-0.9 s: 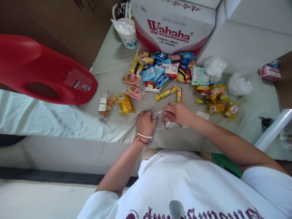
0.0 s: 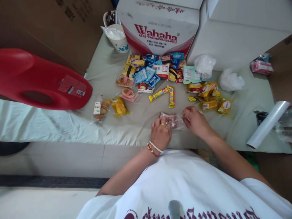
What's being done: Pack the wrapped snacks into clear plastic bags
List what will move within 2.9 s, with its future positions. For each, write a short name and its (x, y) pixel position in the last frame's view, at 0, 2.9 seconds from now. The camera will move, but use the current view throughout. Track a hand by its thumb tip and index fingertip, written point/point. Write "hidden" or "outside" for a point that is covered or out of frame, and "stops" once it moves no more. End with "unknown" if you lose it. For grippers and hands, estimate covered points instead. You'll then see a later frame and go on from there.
paper cup with blue print: (119, 40) (145, 87)
left hand: (170, 128)/(172, 120) (144, 93)/(148, 92)

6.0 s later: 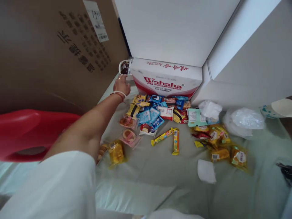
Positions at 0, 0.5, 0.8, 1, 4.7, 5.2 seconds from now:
white oval tub: (126, 68) (121, 86) (114, 115) (150, 111) (289, 138) (289, 138)
bunch of yellow and brown snack bars: (126, 67) (122, 83) (115, 112) (142, 91) (168, 110) (168, 110)
left hand: (130, 82)/(129, 79) (126, 97)/(127, 96) (114, 134)/(111, 134) (132, 129)/(128, 130) (134, 131)/(135, 124) unknown

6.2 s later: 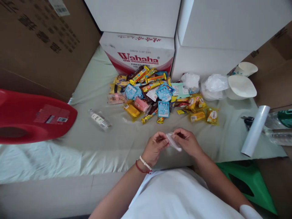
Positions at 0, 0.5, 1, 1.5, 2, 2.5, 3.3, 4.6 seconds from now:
folded clear plastic bag: (173, 141) (170, 137) (175, 138) (167, 128) (172, 137) (191, 124) (171, 137) (178, 139)
left hand: (171, 140)/(167, 138) (157, 134)/(154, 132) (162, 147)/(169, 143) (155, 142)/(156, 144) (156, 137)/(154, 139) (162, 137)/(166, 142) (145, 131)/(142, 129) (177, 131)/(177, 133)
right hand: (172, 137)/(173, 138) (180, 129)/(181, 131) (184, 120)/(183, 121) (169, 134)/(171, 135) (184, 127)/(187, 129) (180, 138)/(177, 138) (185, 125)/(188, 126) (186, 134)/(184, 134)

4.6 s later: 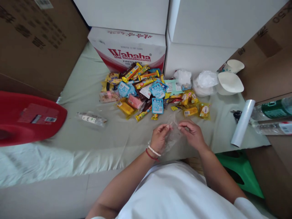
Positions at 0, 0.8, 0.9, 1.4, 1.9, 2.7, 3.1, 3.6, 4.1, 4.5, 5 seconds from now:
folded clear plastic bag: (172, 134) (163, 131) (164, 131) (165, 135) (166, 139) (160, 144) (164, 142) (165, 141) (165, 142) (164, 146) (160, 145)
blue snack packets: (157, 106) (157, 106) (157, 106) (157, 106) (157, 106) (157, 106) (163, 105) (155, 89) (155, 89) (160, 136) (161, 138)
left hand: (171, 126)/(171, 128) (153, 129)/(161, 123) (156, 132)/(165, 128) (153, 136)/(157, 136) (141, 141)/(141, 148) (147, 138)/(146, 146) (149, 157)/(150, 136) (149, 157)/(150, 136) (150, 160)/(151, 135) (151, 159)/(148, 132) (144, 150)/(147, 140)
right hand: (179, 128)/(178, 128) (175, 107)/(176, 109) (177, 106)/(177, 108) (176, 131)/(170, 131) (198, 132)/(190, 132) unknown

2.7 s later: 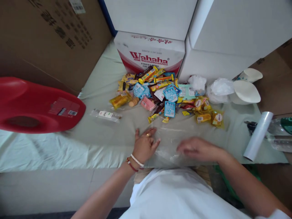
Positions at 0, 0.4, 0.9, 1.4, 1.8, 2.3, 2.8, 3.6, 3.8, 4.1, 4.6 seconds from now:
folded clear plastic bag: (170, 147) (173, 146) (174, 145) (174, 146) (173, 150) (169, 148) (169, 145) (171, 135) (169, 136) (170, 136) (172, 136)
blue snack packets: (170, 109) (175, 109) (168, 93) (169, 93) (171, 139) (171, 142) (170, 140) (170, 135) (168, 136) (168, 134) (171, 135)
left hand: (158, 140)/(155, 148) (157, 159)/(160, 138) (158, 159)/(160, 138) (158, 162)/(161, 138) (159, 162)/(158, 134) (153, 152)/(156, 142) (151, 155)/(154, 149) (153, 128)/(148, 122) (152, 129)/(150, 129) (153, 132)/(153, 132) (169, 140)/(173, 135)

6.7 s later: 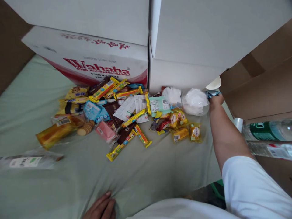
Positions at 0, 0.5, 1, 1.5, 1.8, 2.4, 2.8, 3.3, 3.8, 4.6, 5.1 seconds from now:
crumpled clear plastic bag: (172, 96) (172, 96) (172, 96) (173, 96) (147, 156) (136, 159) (127, 164) (135, 166) (150, 174) (144, 194) (147, 199)
small white wad of plastic bags: hidden hidden hidden hidden (147, 119) (163, 149) (162, 123) (160, 124) stops

